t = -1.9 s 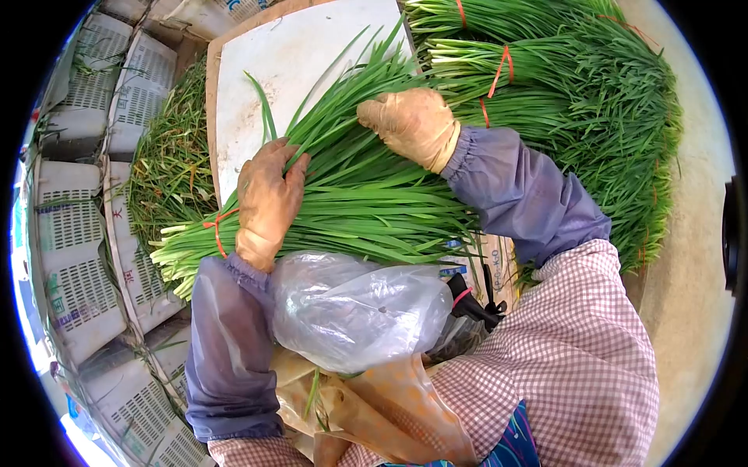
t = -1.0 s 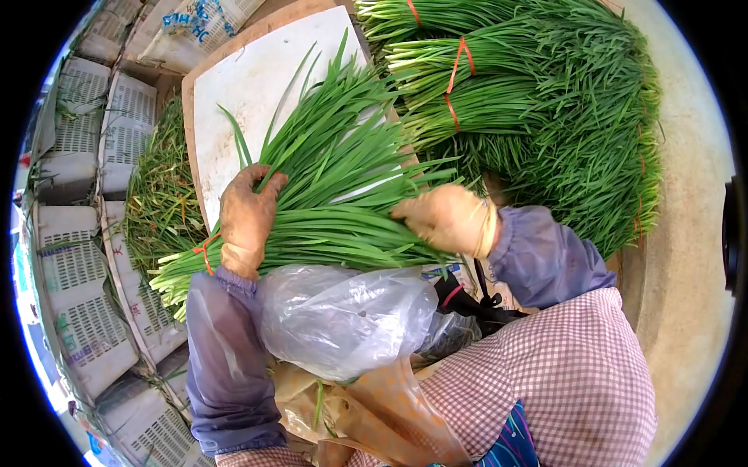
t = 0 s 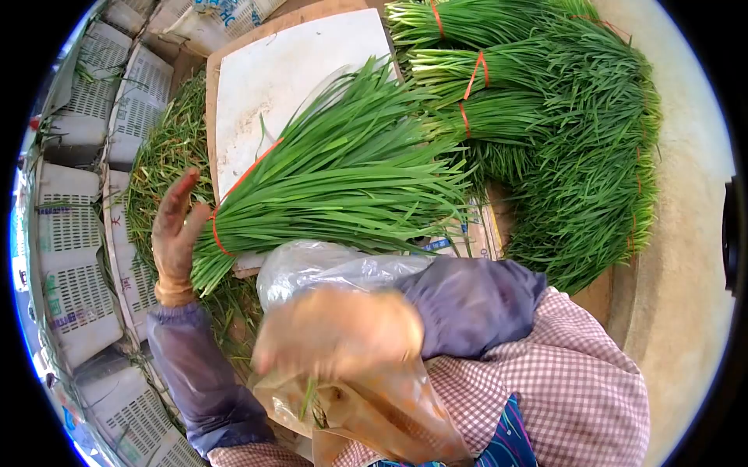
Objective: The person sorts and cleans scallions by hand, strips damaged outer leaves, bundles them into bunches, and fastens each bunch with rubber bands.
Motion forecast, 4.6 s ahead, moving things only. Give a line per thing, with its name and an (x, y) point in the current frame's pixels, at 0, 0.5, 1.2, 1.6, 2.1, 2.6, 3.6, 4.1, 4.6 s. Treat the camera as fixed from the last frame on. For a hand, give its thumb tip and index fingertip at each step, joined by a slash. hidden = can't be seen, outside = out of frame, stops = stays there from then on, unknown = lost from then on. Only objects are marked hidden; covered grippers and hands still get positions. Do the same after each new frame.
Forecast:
scallion bunch tied with red band: (321, 193) (306, 156) (258, 316) outside (592, 20) hidden hidden hidden hidden
red plastic tie strip: hidden hidden hidden hidden hidden hidden hidden (214, 236) (184, 225)
left hand: (205, 210)/(194, 173) (225, 256)/(206, 231) (129, 334)/(139, 231) (463, 3)/outside (231, 277)/(213, 246) (240, 323)/(228, 301) (303, 418)/(282, 401) (294, 426)/(273, 410) (308, 434)/(285, 418)
right hand: (292, 352)/(268, 334) (240, 278)/(193, 205) (275, 350)/(205, 171) (410, 214)/(414, 76) (601, 27)/(603, 32) (550, 51)/(543, 48) (158, 269)/(160, 261) (225, 232)/(226, 223) (198, 230)/(203, 223)

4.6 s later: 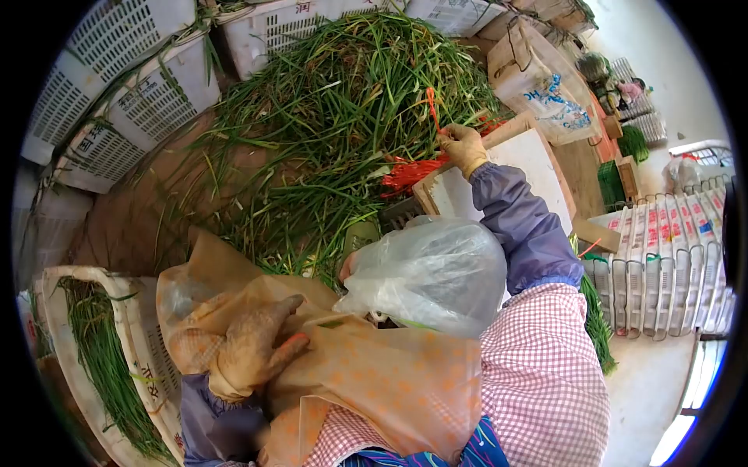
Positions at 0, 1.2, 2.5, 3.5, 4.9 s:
left hand: (306, 342)/(295, 300) (77, 324)/(72, 319) (154, 356)/(130, 329) (104, 365)/(90, 354) (119, 369)/(87, 348)
right hand: (434, 132)/(436, 135) (191, 275)/(179, 260) (227, 285)/(231, 276) (79, 307)/(81, 302) (77, 346)/(79, 308)

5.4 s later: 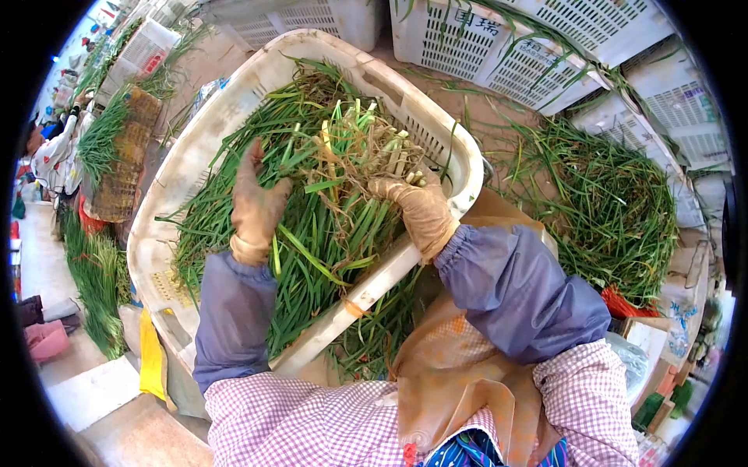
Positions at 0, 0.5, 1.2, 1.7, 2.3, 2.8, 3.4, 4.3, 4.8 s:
handful of untrimmed scallions: (345, 216) (361, 194) (339, 243) (475, 222) (666, 200) (603, 260) (590, 285) (610, 288) (656, 222)
left hand: (289, 180)/(273, 149) (349, 231)/(352, 198) (370, 196)/(372, 192) (348, 208)/(359, 207) (584, 116)/(559, 68) (607, 262)/(587, 244) (586, 369)/(585, 354) (575, 373)/(577, 364) (652, 225)/(642, 218)
right hand: (371, 184)/(382, 156) (348, 197)/(359, 154) (330, 246)/(328, 213) (593, 136)/(578, 111) unknown

